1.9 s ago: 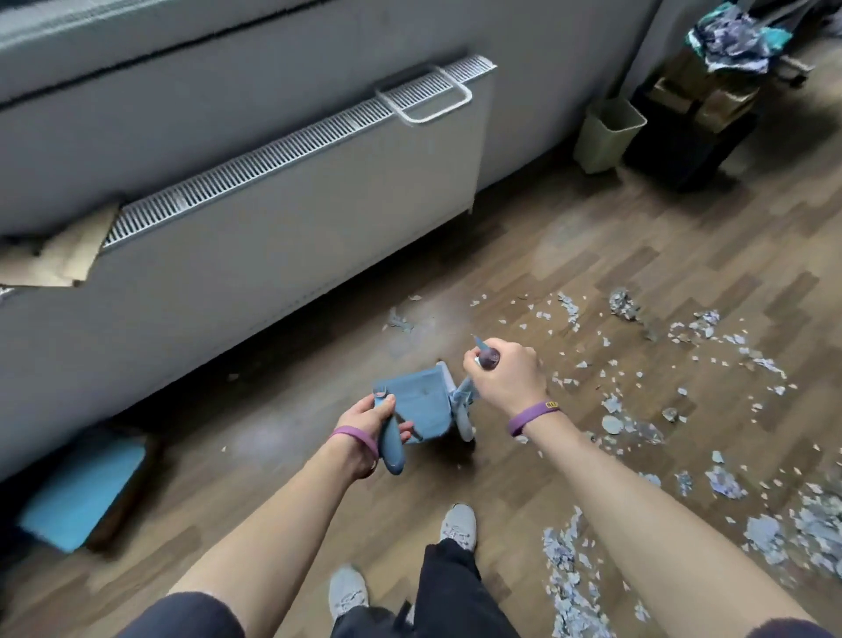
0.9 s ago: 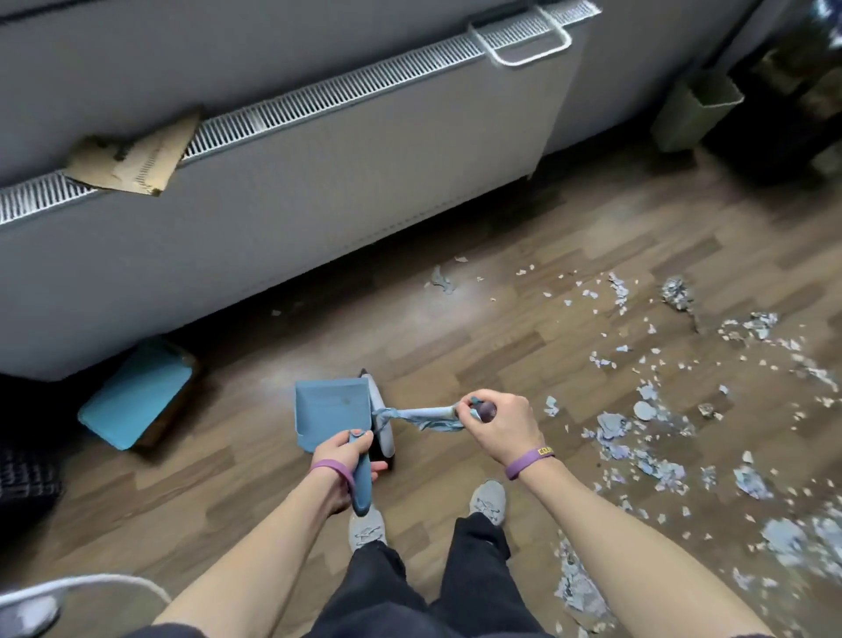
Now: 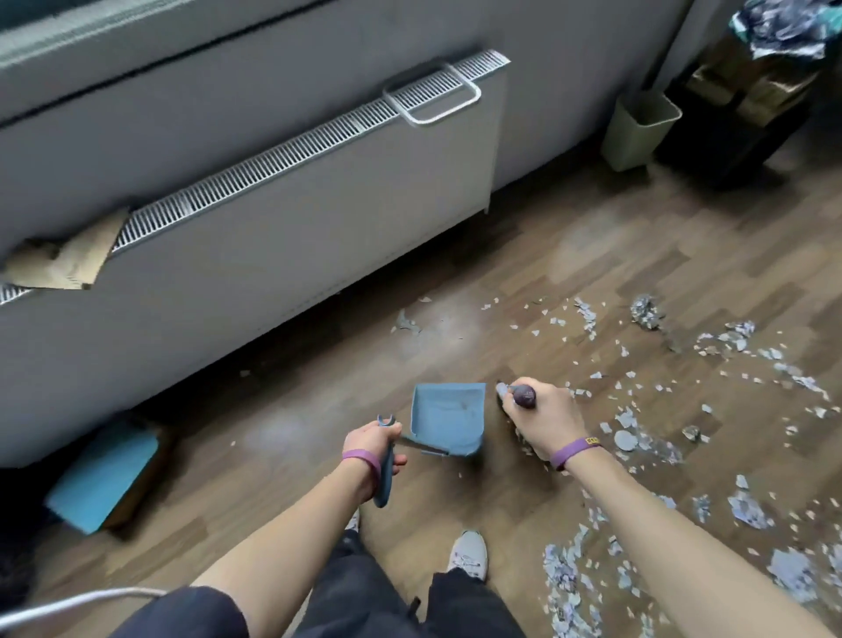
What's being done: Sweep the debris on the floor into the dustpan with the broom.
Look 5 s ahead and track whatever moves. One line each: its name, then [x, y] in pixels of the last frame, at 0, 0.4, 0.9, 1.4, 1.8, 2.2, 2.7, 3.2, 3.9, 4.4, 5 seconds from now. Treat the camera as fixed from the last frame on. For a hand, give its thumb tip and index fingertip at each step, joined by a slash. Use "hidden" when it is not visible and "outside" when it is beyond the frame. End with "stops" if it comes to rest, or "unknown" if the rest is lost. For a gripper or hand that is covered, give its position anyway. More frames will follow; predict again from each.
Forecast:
blue long-handled dustpan: [447, 417] [197, 419] [51, 452] [126, 370] [305, 271] [465, 237] [451, 240] [380, 284] [490, 429] [612, 468] [535, 212]
broom with blue-wrapped handle: [507, 393] [250, 392] [79, 388] [180, 325] [367, 251] [532, 246] [532, 249] [447, 284] [580, 507] [734, 563] [608, 232]
pile of paper scraps: [684, 447] [684, 447] [684, 447] [684, 447] [684, 447] [684, 447] [684, 447] [684, 447] [684, 447] [802, 528] [702, 498]
left hand: [400, 428]/[399, 425] [190, 423]/[194, 428] [39, 465]/[43, 471] [136, 380]/[139, 386] [313, 284]/[310, 288] [424, 238]/[423, 239] [439, 236]/[439, 235] [415, 270]/[413, 273] [526, 420]/[520, 417] [611, 416]/[604, 415] [545, 202]/[541, 204]
right hand: [508, 394]/[510, 399] [269, 369]/[277, 380] [113, 367]/[95, 371] [214, 315]/[206, 315] [395, 251]/[391, 252] [538, 256]/[533, 251] [544, 259]/[537, 244] [485, 308]/[481, 296] [618, 579]/[616, 569] [765, 623]/[767, 615] [637, 250]/[638, 234]

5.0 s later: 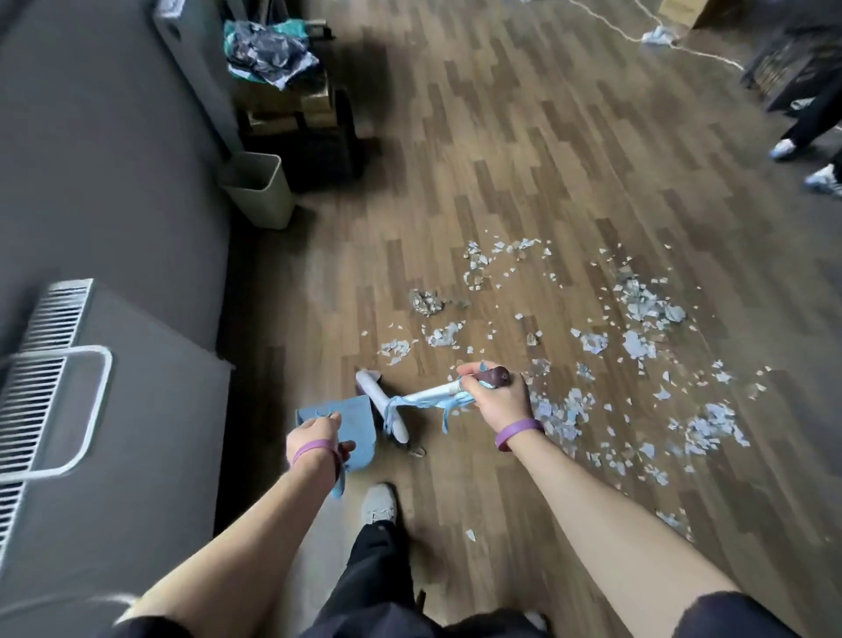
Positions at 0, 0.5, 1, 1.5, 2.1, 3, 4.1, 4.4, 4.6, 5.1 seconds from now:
blue long-handled dustpan: [342, 430] [263, 364] [412, 294] [499, 278] [288, 254] [443, 220] [291, 184] [202, 192] [203, 217] [326, 205]
broom with blue-wrapped handle: [432, 396] [337, 335] [489, 281] [569, 253] [334, 202] [508, 216] [344, 148] [247, 142] [252, 173] [392, 193]
pile of paper scraps: [592, 381] [592, 381] [583, 256] [625, 241] [474, 190] [585, 218] [547, 259] stops
left hand: [339, 414]/[337, 416] [262, 380]/[264, 380] [418, 312]/[418, 313] [464, 273]/[464, 272] [283, 244]/[284, 252] [448, 241]/[448, 238] [298, 189]/[300, 189] [210, 196]/[213, 201] [217, 220]/[216, 229] [363, 211]/[359, 210]
right hand: [466, 383]/[456, 377] [365, 323]/[363, 322] [523, 267]/[527, 280] [577, 237]/[579, 251] [347, 166]/[352, 182] [532, 211]/[536, 217] [358, 120]/[364, 133] [261, 111]/[271, 130] [269, 146]/[279, 168] [414, 189]/[414, 199]

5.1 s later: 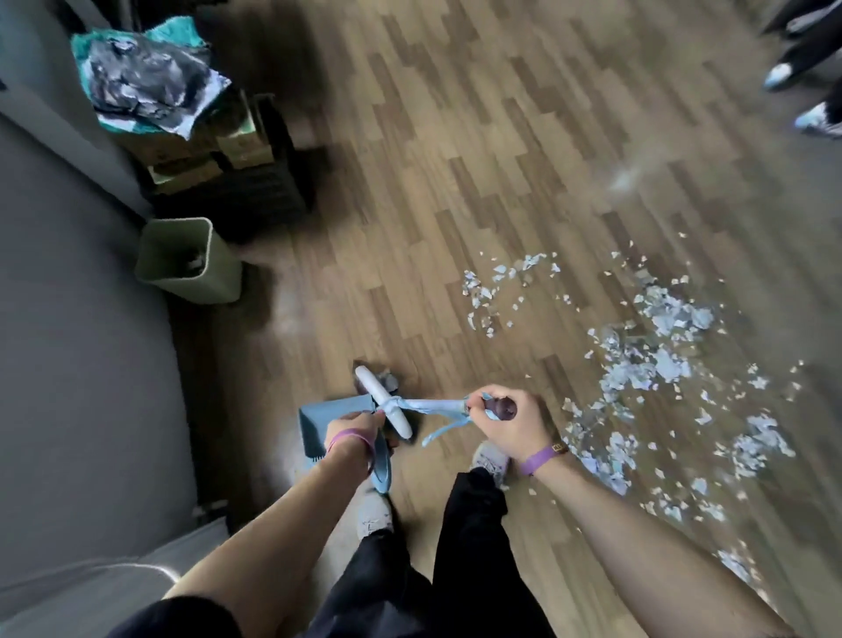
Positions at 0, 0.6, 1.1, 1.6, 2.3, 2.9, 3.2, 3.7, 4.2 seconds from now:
blue long-handled dustpan: [331, 425] [619, 303] [572, 217] [438, 139] [639, 171] [803, 218] [737, 140] [640, 65] [707, 93]
broom with blue-wrapped handle: [435, 406] [716, 292] [663, 196] [515, 129] [719, 201] outside outside [728, 57] [797, 111]
pile of paper scraps: [651, 388] [729, 371] [736, 318] [671, 384] [671, 384] [691, 415] [674, 446] stops
left hand: [388, 415]/[383, 419] [590, 295]/[578, 303] [544, 177]/[545, 182] [431, 145]/[431, 148] [635, 205]/[641, 197] [761, 185]/[757, 187] [722, 126]/[719, 134] [634, 64]/[628, 71] [708, 110]/[710, 109]
right hand: [471, 402]/[470, 409] [748, 301]/[747, 305] [690, 159]/[684, 184] [540, 108]/[543, 122] [761, 207]/[760, 212] outside outside [776, 39]/[759, 69] outside/[830, 132]

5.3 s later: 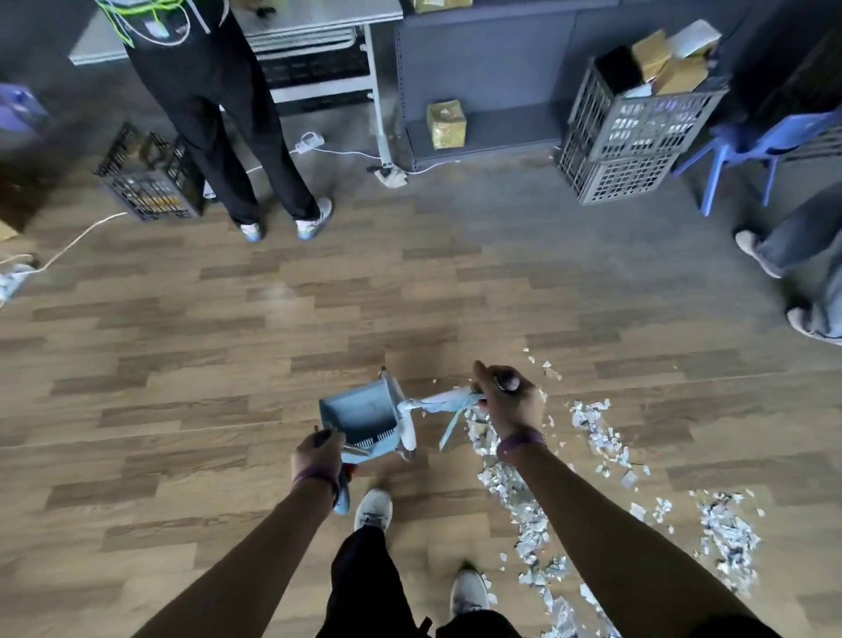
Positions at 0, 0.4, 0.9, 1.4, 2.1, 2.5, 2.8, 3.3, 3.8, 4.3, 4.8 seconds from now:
blue long-handled dustpan: [360, 420] [291, 352] [319, 347] [440, 368] [522, 386] [389, 303] [319, 270] [353, 269] [520, 286] [685, 345] [721, 343]
broom with blue-wrapped handle: [443, 401] [357, 345] [371, 347] [506, 391] [597, 394] [448, 297] [370, 263] [406, 275] [580, 319] [749, 410] [799, 386]
pile of paper scraps: [599, 513] [599, 513] [599, 513] [617, 514] [611, 523] [608, 493] [608, 493] [608, 493] [608, 493] [623, 516] [632, 505]
left hand: [343, 436]/[344, 434] [298, 367]/[295, 367] [335, 370]/[333, 369] [462, 405]/[456, 402] [492, 372]/[494, 379] [370, 304]/[368, 304] [311, 275]/[309, 278] [361, 282]/[358, 287] [520, 312]/[520, 311] [664, 366]/[664, 364] [725, 327]/[717, 324]
right hand: [475, 364]/[477, 375] [383, 325]/[385, 334] [389, 348]/[393, 349] [536, 400]/[537, 396] [621, 401]/[621, 392] [473, 296]/[472, 292] [393, 262]/[392, 258] [432, 279]/[436, 282] [611, 339]/[614, 340] [786, 449]/[790, 452] [827, 401]/[827, 403]

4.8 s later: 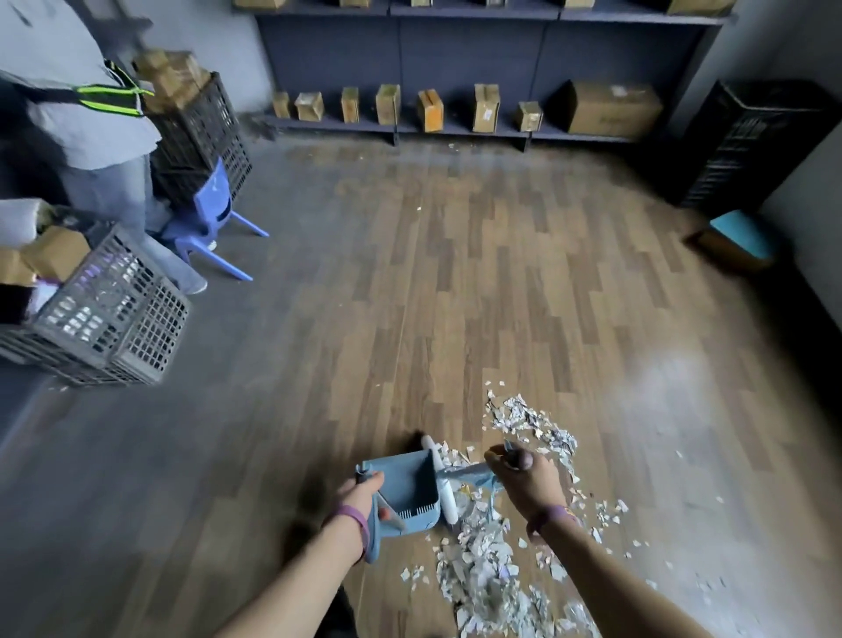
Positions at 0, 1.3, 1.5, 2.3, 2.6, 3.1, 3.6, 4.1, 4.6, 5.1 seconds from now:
blue long-handled dustpan: [401, 492] [326, 181] [332, 151] [336, 93] [353, 73] [370, 66] [378, 71] [417, 114] [468, 192] [495, 213]
broom with blue-wrapped handle: [470, 474] [361, 151] [368, 122] [364, 72] [384, 66] [401, 67] [405, 75] [440, 108] [478, 212] [502, 236]
pile of paper scraps: [507, 539] [477, 351] [477, 351] [477, 351] [477, 351] [477, 351] [477, 351] [477, 351] [477, 351] [521, 393]
left hand: [384, 476]/[379, 484] [320, 182]/[318, 183] [322, 152]/[322, 151] [333, 93]/[333, 95] [347, 71]/[345, 72] [368, 64]/[367, 68] [381, 72]/[380, 76] [420, 112]/[420, 117] [469, 185]/[468, 182] [504, 204]/[505, 208]
right hand: [487, 458]/[492, 467] [373, 130]/[378, 141] [379, 101]/[384, 113] [380, 60]/[379, 62] [401, 53]/[399, 60] [417, 67]/[415, 63] [415, 78]/[414, 76] [447, 112]/[446, 112] [479, 216]/[480, 219] [497, 246]/[500, 238]

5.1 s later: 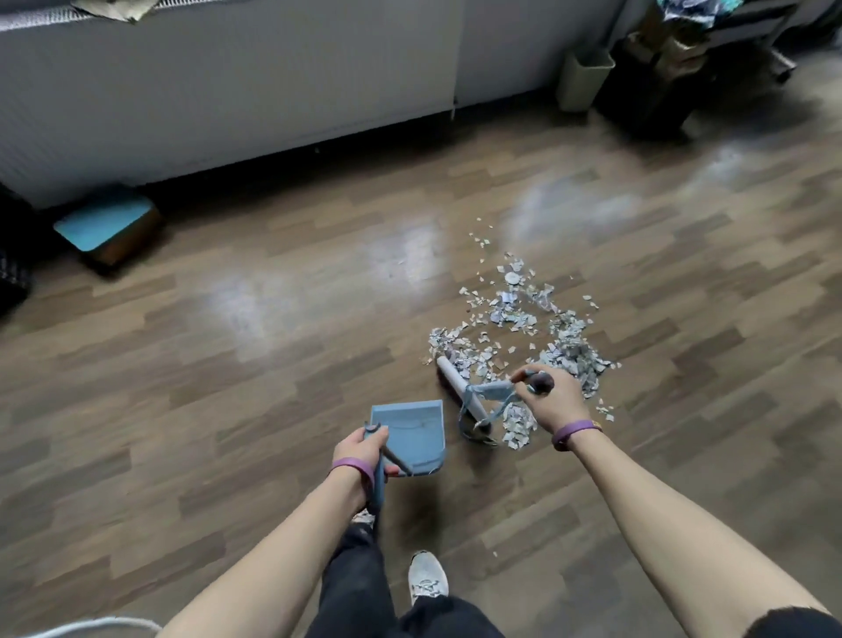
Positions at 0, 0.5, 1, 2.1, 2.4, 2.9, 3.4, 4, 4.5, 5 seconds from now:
blue long-handled dustpan: [408, 437] [318, 369] [404, 304] [427, 224] [318, 234] [257, 267] [373, 209] [499, 158] [453, 151] [366, 107]
broom with blue-wrapped handle: [489, 392] [404, 339] [469, 269] [479, 179] [365, 174] [314, 214] [435, 168] [557, 145] [507, 99] [415, 65]
pile of paper scraps: [526, 349] [533, 336] [533, 336] [533, 336] [533, 336] [533, 336] [533, 336] [550, 263] [537, 135] [537, 135]
left hand: [385, 430]/[385, 429] [335, 358]/[330, 360] [408, 301]/[405, 297] [400, 213]/[401, 213] [297, 219]/[299, 222] [267, 256]/[259, 266] [390, 197]/[378, 206] [494, 161]/[489, 161] [439, 134]/[428, 142] [364, 102]/[359, 106]
right hand: [515, 388]/[510, 387] [446, 325]/[438, 319] [501, 266]/[498, 261] [496, 160]/[504, 171] [378, 147]/[394, 156] [331, 200]/[338, 207] [461, 164]/[463, 163] [589, 147]/[587, 147] [525, 89]/[526, 97] [433, 52]/[432, 59]

